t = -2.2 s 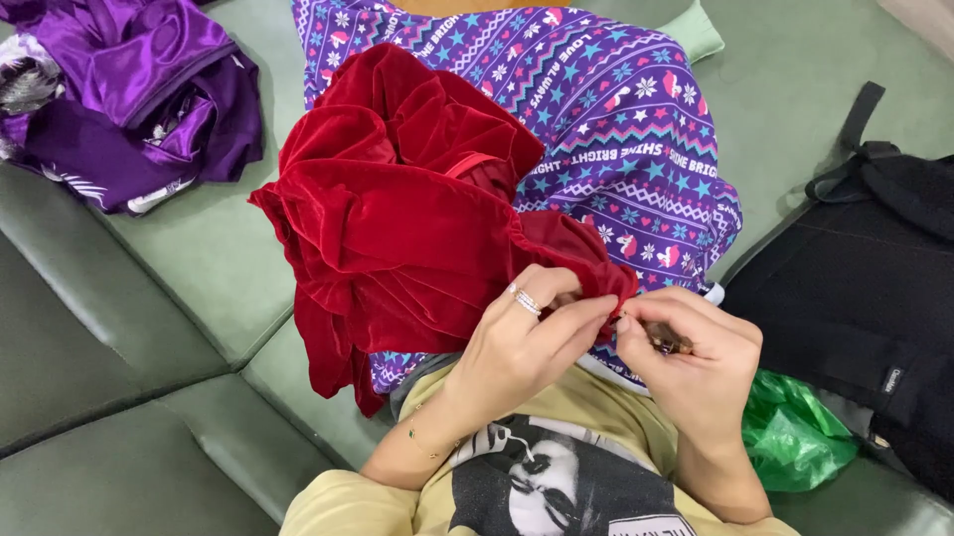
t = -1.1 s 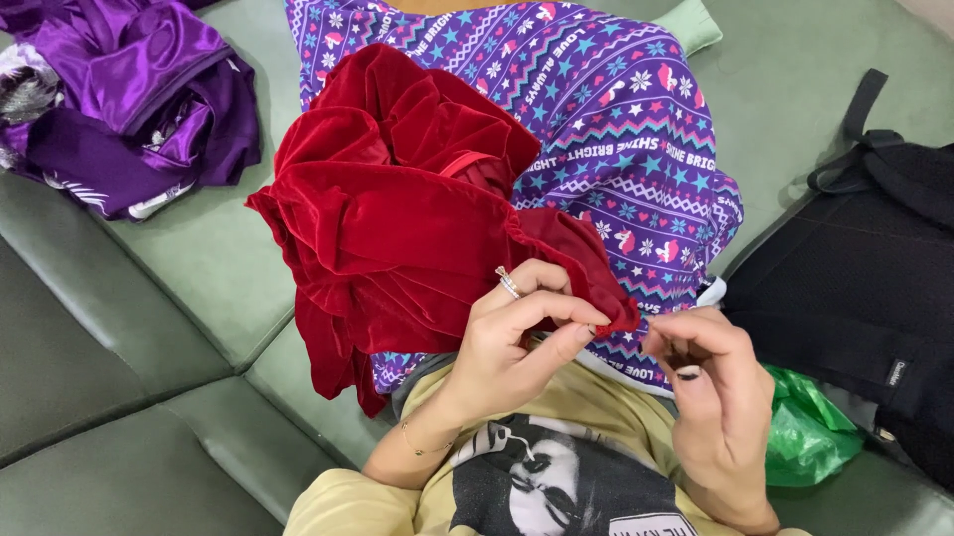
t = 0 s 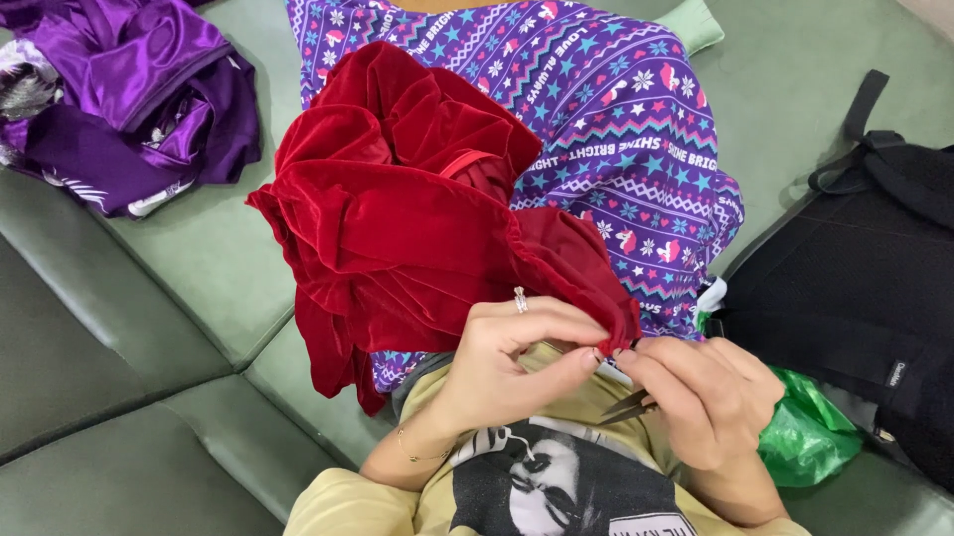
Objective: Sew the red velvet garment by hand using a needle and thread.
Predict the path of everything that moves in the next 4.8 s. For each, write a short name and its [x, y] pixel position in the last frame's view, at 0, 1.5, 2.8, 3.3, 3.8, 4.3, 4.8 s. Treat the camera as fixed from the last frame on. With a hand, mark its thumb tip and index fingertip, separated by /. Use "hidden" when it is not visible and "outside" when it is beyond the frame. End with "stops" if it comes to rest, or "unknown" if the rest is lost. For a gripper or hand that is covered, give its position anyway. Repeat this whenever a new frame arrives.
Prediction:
thread snips with black blades: [635, 404] [629, 359] [621, 347] [622, 342] [681, 358] [693, 350] [731, 283]
left hand: [602, 353]/[604, 334] [593, 322]/[602, 314] [600, 333]/[603, 319] [605, 333]/[606, 318] [600, 320]/[608, 314] [628, 343]/[626, 293] [575, 286]/[577, 283]
right hand: [645, 368]/[627, 347] [651, 354]/[622, 326] [636, 349]/[628, 325] [633, 340]/[643, 331] [623, 337]/[641, 309] [640, 325]/[650, 316] [700, 291]/[731, 256]

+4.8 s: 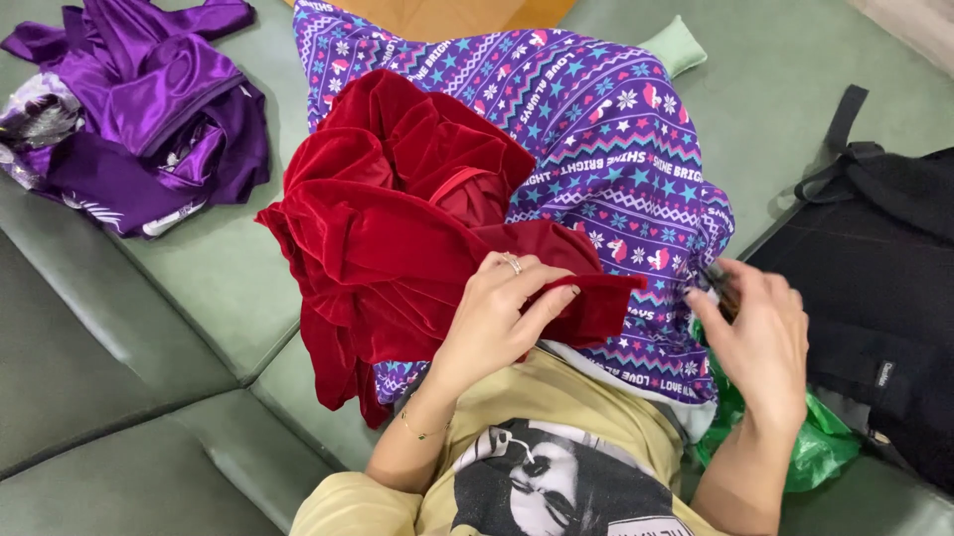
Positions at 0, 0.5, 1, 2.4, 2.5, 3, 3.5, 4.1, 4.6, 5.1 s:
left hand: [569, 289]/[571, 287] [579, 307]/[579, 319] [582, 310]/[580, 327] [295, 200]/[258, 251] [269, 191]/[240, 241] [287, 191]/[254, 206] [626, 318]/[608, 316] [601, 285]/[572, 304] [602, 284]/[567, 305] [600, 287]/[569, 317]
right hand: [692, 294]/[721, 261] [626, 287]/[628, 291] [649, 307]/[667, 324] [611, 285]/[588, 275] [664, 286]/[644, 282] [682, 291]/[668, 286] [638, 315]/[631, 301] [633, 303]/[636, 297] [624, 303]/[626, 304] [635, 294]/[633, 306]

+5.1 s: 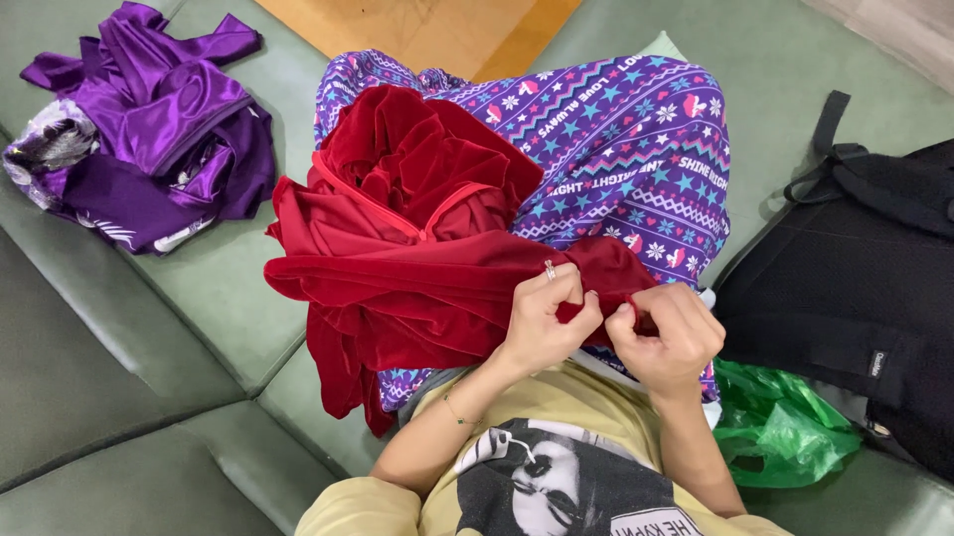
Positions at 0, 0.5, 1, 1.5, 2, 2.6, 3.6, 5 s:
thread snips with black blades: hidden hidden hidden hidden [680, 386] [678, 345] [686, 355] [655, 376]
left hand: [594, 288]/[565, 317] [595, 278]/[573, 269] [567, 285]/[575, 259] [565, 310]/[571, 289] [587, 324]/[588, 299] [586, 325]/[584, 301] [582, 339]/[581, 324] [591, 346]/[566, 327]
right hand: [629, 293]/[627, 305] [647, 276]/[648, 280] [756, 261]/[753, 258] [693, 307]/[689, 295] [623, 367]/[621, 358] [610, 338]/[611, 331] [617, 331]/[619, 342] [602, 337]/[607, 356]

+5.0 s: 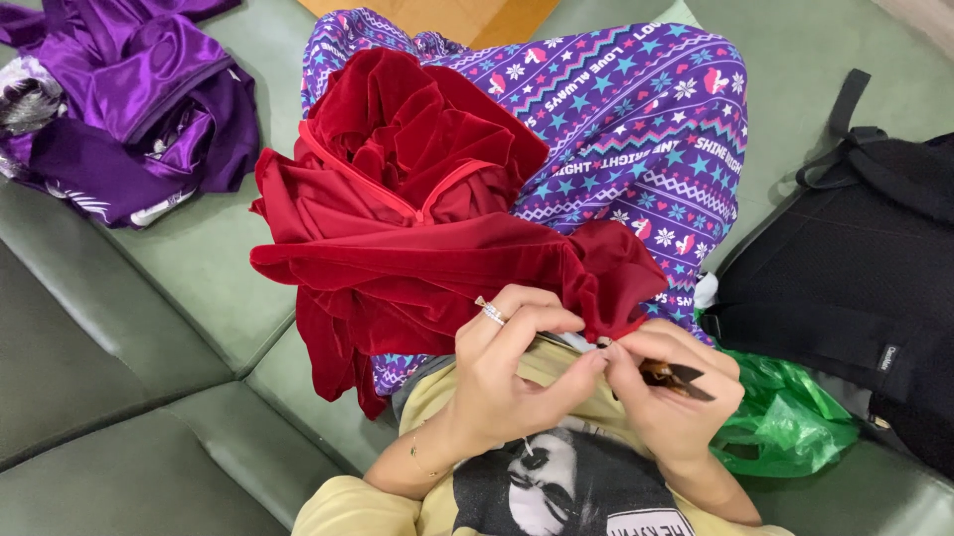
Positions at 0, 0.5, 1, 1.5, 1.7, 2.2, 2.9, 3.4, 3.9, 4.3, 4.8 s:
thread snips with black blades: [666, 377] [648, 381] [668, 363] [665, 356] [665, 351] [662, 348] [650, 373] [645, 359] [646, 336] [645, 322] [643, 322]
left hand: [603, 347]/[576, 327] [570, 326]/[579, 312] [578, 330]/[575, 327] [589, 330]/[586, 323] [578, 331]/[577, 331] [573, 329]/[577, 330] [585, 331]/[581, 330] [612, 357]/[579, 324] [573, 319]/[572, 321] [575, 322]/[579, 323] [583, 341]/[583, 331]
right hand: [611, 333]/[615, 354] [601, 344]/[609, 352] [610, 330]/[614, 346] [612, 325]/[623, 348] [615, 333]/[620, 349] [606, 345]/[608, 349] [623, 331]/[609, 322] [610, 330]/[615, 326] [609, 318]/[607, 329] [605, 311]/[592, 325] [600, 315]/[586, 324]

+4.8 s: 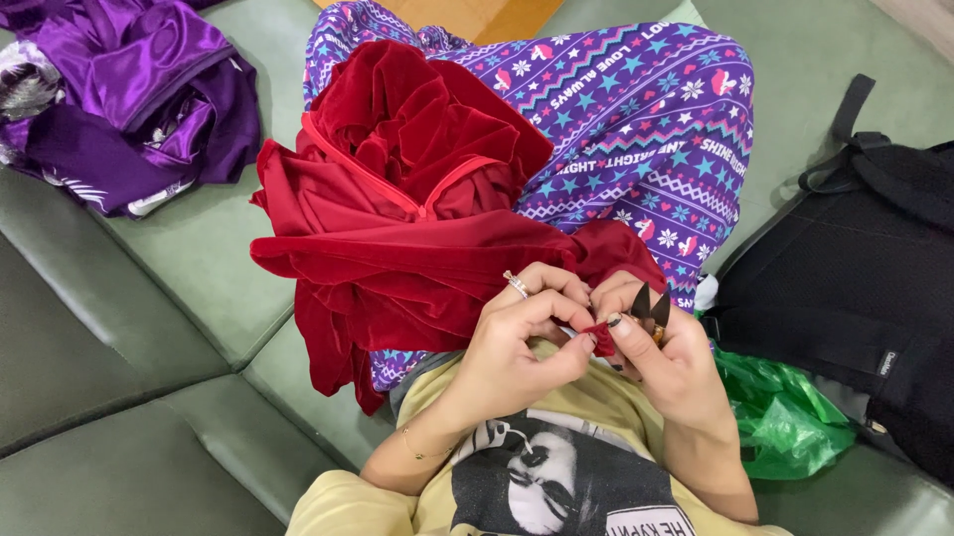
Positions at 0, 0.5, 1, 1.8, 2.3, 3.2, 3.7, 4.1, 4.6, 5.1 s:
thread snips with black blades: [650, 320] [658, 325] [668, 329] [628, 352] [631, 352] [628, 362] [642, 350] [700, 342] [691, 325] [724, 301]
left hand: [589, 338]/[590, 328] [592, 334]/[593, 329] [594, 339]/[592, 334] [592, 331]/[597, 320] [591, 329]/[591, 324] [587, 341]/[589, 340] [601, 344]/[602, 339] [592, 329]/[597, 301] [603, 332]/[604, 272] [560, 305]/[564, 252]
right hand: [607, 312]/[592, 321] [614, 310]/[598, 317] [653, 326]/[621, 308] [621, 365]/[603, 303] [618, 357]/[603, 301] [609, 359]/[600, 317] [623, 345]/[612, 325] [645, 314]/[643, 315] [626, 309]/[634, 304] [664, 268]/[713, 232]

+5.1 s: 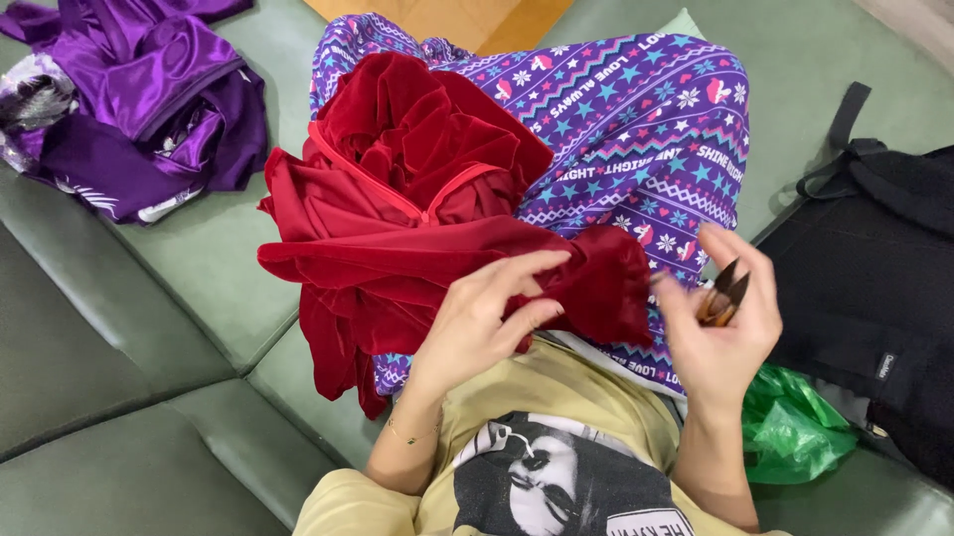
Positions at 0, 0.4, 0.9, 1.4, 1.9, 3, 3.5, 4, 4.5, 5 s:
thread snips with black blades: [720, 301] [658, 312] [529, 309] [692, 316] [726, 282] hidden [697, 282] stops
left hand: [559, 305]/[563, 253] [510, 294]/[504, 249] [488, 293]/[478, 257] [380, 238]/[351, 235] [368, 219]/[348, 217] [441, 247]/[440, 232] [572, 289]/[586, 239] [586, 308]/[607, 268] [571, 302]/[578, 278] [593, 379]/[631, 346]
right hand: [661, 269]/[708, 233] [609, 295]/[607, 290] [499, 304]/[482, 277] [646, 306]/[635, 307] [683, 275]/[677, 281] [640, 259]/[670, 220] [634, 310]/[621, 318] [639, 330]/[616, 348] [646, 329]/[627, 345] [504, 383]/[509, 329]

